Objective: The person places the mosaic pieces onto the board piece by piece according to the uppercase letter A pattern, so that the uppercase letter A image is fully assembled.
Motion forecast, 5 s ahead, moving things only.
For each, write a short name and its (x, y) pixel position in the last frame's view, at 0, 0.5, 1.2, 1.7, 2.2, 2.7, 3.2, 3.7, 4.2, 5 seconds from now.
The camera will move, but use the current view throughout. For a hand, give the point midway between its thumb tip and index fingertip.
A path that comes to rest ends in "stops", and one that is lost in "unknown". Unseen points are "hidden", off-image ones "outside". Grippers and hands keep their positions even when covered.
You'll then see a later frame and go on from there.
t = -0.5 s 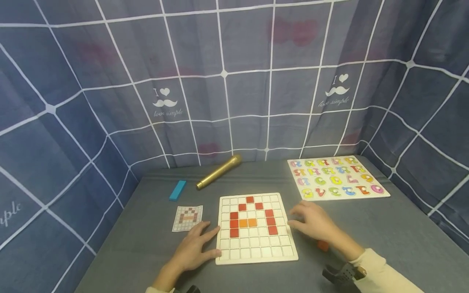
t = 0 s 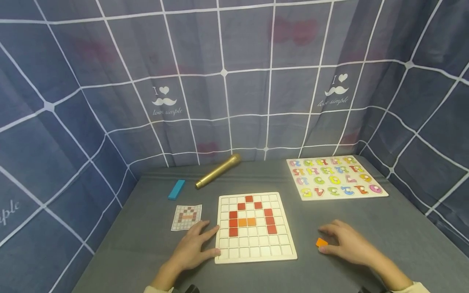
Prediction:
orange square mosaic tile: (321, 243) (322, 243) (321, 242) (317, 237) (299, 227) (278, 218) (264, 215) (263, 217) (261, 220) (261, 220)
right hand: (319, 245) (323, 251) (322, 250) (318, 245) (301, 232) (279, 223) (264, 220) (263, 222) stops

